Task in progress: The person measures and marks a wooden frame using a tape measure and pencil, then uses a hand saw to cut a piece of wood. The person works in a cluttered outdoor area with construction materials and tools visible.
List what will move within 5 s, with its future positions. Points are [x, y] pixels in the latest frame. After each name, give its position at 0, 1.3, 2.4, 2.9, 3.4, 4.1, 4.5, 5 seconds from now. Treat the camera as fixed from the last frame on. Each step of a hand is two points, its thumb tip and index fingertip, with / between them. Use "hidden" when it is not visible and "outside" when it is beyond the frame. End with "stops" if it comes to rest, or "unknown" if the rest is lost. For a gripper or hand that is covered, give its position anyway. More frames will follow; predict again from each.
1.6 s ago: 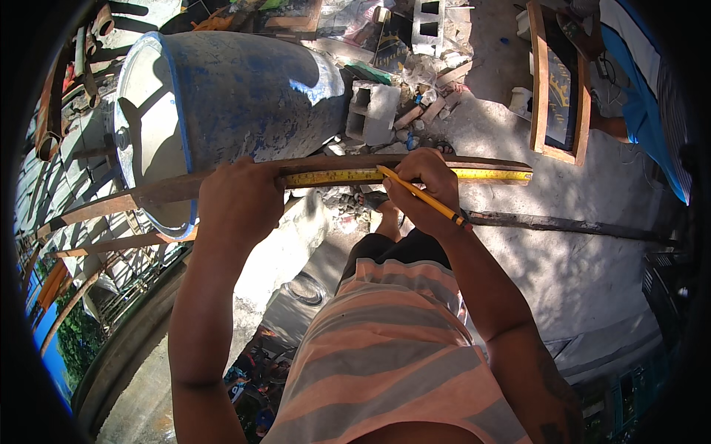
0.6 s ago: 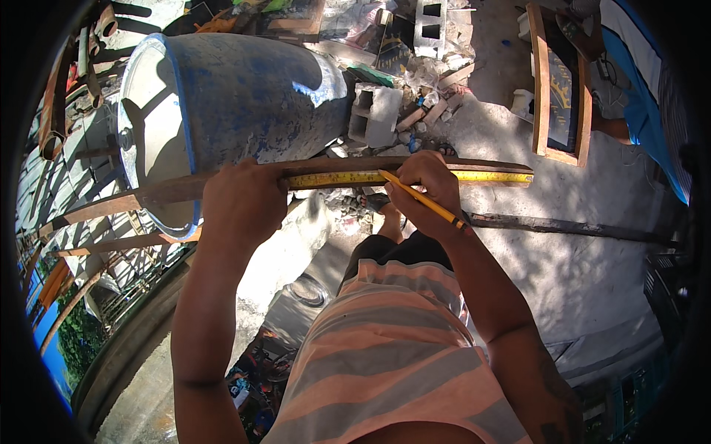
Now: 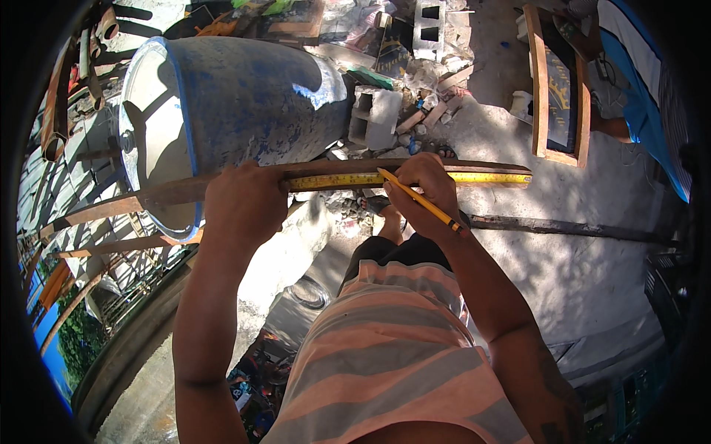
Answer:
long wooden plank: [196, 190] [194, 190] [223, 180] stops
orange tape measure with yellow blade: [355, 179] [358, 178] [383, 232] [373, 273] [379, 270] [378, 272] [382, 270] [391, 248]
yellow pencil: [419, 199] [415, 193] [514, 249] [424, 166] [426, 178] [429, 194] [429, 190] [477, 192]
left hand: [280, 184]/[278, 181] [279, 181]/[282, 176] [335, 282]/[332, 279] [335, 324]/[335, 327] [339, 320]/[338, 323] [337, 314]/[335, 314] [340, 314]/[338, 313] [344, 297]/[342, 295]
right hand: [392, 186]/[404, 187] [388, 179]/[401, 181] [498, 233]/[496, 229] [406, 163]/[407, 160] [409, 174]/[409, 172] [407, 187]/[408, 182] [410, 187]/[409, 181] [467, 182]/[462, 175]

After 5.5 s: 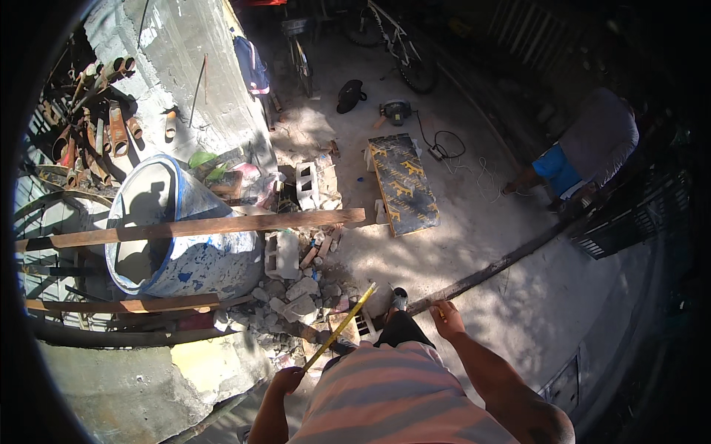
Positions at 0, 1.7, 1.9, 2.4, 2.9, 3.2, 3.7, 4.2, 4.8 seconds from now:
orange tape measure with yellow blade: [336, 333] [565, 161] [577, 157] [572, 145] [557, 143] [530, 149] [520, 133] [520, 133] hidden
yellow pencil: [439, 313] [567, 248] [567, 207] [557, 166] [542, 163] [520, 169] [509, 152] [521, 156] [521, 156]
hand saw with orange handle: hidden [491, 114] [491, 114] [491, 114] [491, 114] [491, 114] [491, 114] [493, 120] [533, 129]
left hand: [304, 370]/[302, 372] [543, 182]/[541, 187] [554, 174]/[554, 180] [549, 166]/[538, 166] [543, 149]/[529, 142] [529, 146]/[518, 139] [525, 131]/[516, 129] [521, 129]/[512, 127] [532, 151]/[524, 154]
right hand: [433, 308]/[435, 304] [572, 250]/[571, 255] [569, 203]/[568, 211] [559, 168]/[561, 169] [546, 162]/[547, 162] [524, 166]/[525, 167] [508, 145]/[510, 146] [496, 135]/[496, 138] [546, 143]/[544, 146]

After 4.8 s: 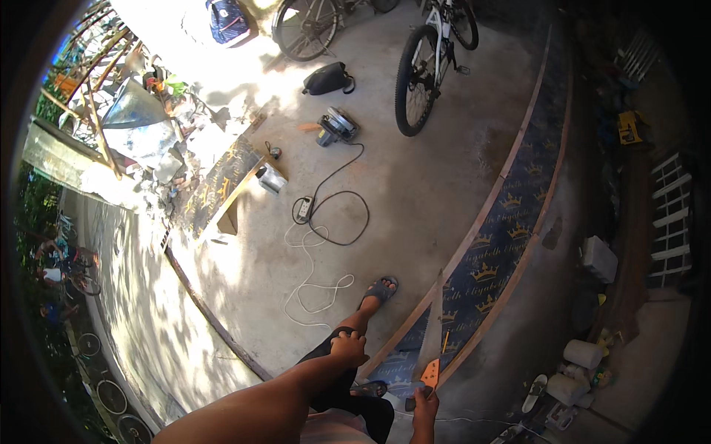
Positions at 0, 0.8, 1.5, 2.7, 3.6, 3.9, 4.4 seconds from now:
hand saw with orange handle: [431, 350] [297, 345] [193, 233] [132, 205] [96, 193] [91, 165] [91, 152]
left hand: [368, 359]/[360, 342] [212, 353]/[217, 357] [147, 358]/[149, 359] [101, 169]/[102, 152] [118, 150]/[124, 143] [117, 150]/[124, 142] [119, 143]/[121, 144]
right hand: [417, 389]/[419, 385] [301, 345]/[312, 335] [200, 238]/[206, 241] [138, 212]/[141, 223] [98, 213]/[101, 214] [93, 186]/[96, 184] [93, 169]/[96, 165]

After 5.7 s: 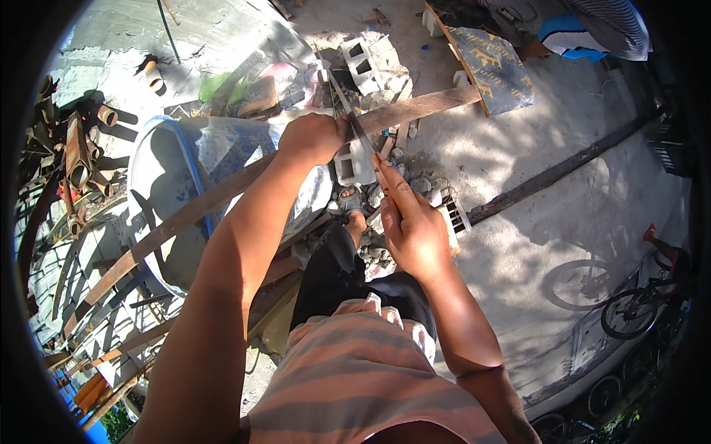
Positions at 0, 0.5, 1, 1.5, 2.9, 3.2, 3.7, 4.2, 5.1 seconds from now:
hand saw with orange handle: [362, 135] [367, 149] [372, 155] [365, 163] [346, 124] [345, 132] [341, 113] [359, 144] [350, 130]
left hand: [341, 120]/[324, 142] [343, 120]/[326, 141] [347, 115]/[331, 135] [330, 123]/[315, 145] [337, 123]/[320, 145] [339, 127]/[324, 150] [338, 124]/[324, 147] [339, 154]/[323, 145] [335, 157]/[333, 152]
right hand: [387, 208]/[389, 163] [398, 217]/[397, 171] [406, 229]/[402, 187] [403, 241]/[400, 196] [378, 192]/[374, 149] [380, 187]/[375, 144] [376, 178]/[370, 134] [395, 211]/[390, 171] [388, 196]/[384, 154]

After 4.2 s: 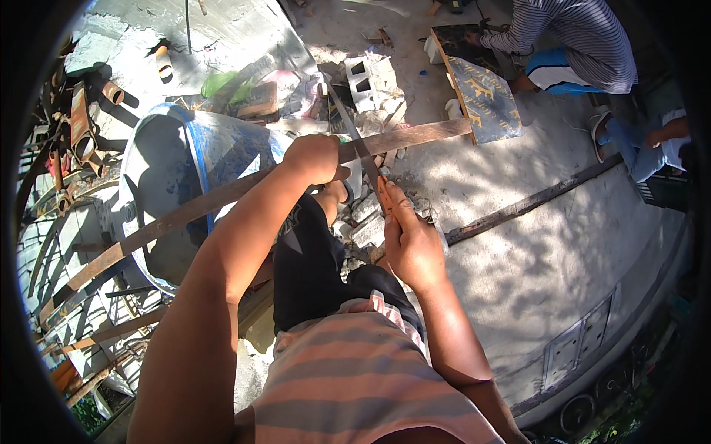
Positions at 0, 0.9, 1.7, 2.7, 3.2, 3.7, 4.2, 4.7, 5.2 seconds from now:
long wooden plank: [208, 202] [214, 204] [211, 215] [214, 214] [213, 216] [216, 223] [216, 214] [218, 215] [213, 208]
hand saw with orange handle: [367, 161] [360, 147] [381, 201] [357, 138] [359, 144] [375, 190] [393, 229] [403, 245] [381, 187]
left hand: [341, 167]/[326, 157] [336, 170]/[334, 165] [337, 171]/[336, 167] [339, 173]/[339, 166] [341, 180]/[340, 179] [340, 183]/[339, 183] [341, 178]/[341, 164] [343, 171]/[343, 165] [341, 164]/[338, 156]
right hand: [392, 224]/[391, 187] [388, 210]/[387, 172] [411, 258]/[409, 221] [386, 194]/[385, 161] [385, 203]/[385, 169] [399, 252]/[399, 218] [422, 288]/[423, 255] [425, 300]/[424, 268] [403, 235]/[404, 202]

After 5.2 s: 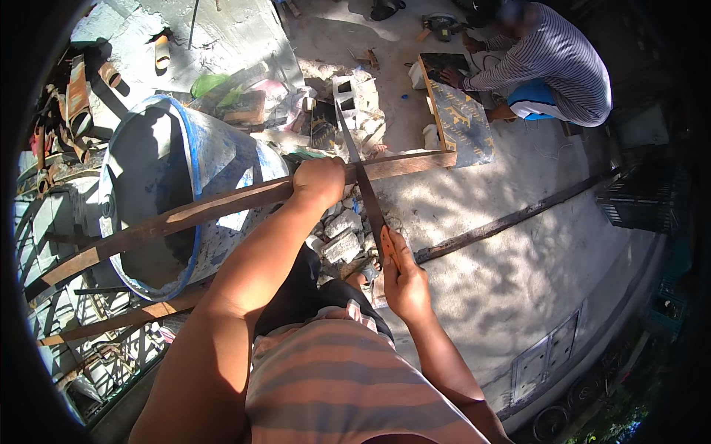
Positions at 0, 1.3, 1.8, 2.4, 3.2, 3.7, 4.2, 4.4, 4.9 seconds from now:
hand saw with orange handle: [371, 203] [373, 206] [358, 166] [355, 165] [378, 220] [373, 214] [370, 178] [383, 228] [405, 249]
left hand: [330, 180]/[327, 171] [330, 181]/[327, 170] [327, 175]/[324, 169] [329, 180]/[320, 168] [339, 195]/[326, 186] [327, 176]/[323, 168] [328, 176]/[326, 165] [329, 179]/[327, 170] [333, 172]/[331, 164]
right hand: [389, 249]/[392, 219] [388, 252]/[392, 222] [380, 226]/[381, 195] [377, 224]/[379, 193] [401, 288]/[411, 254] [386, 276]/[401, 251] [386, 238]/[393, 210] [408, 295]/[413, 265] [421, 295]/[425, 266]

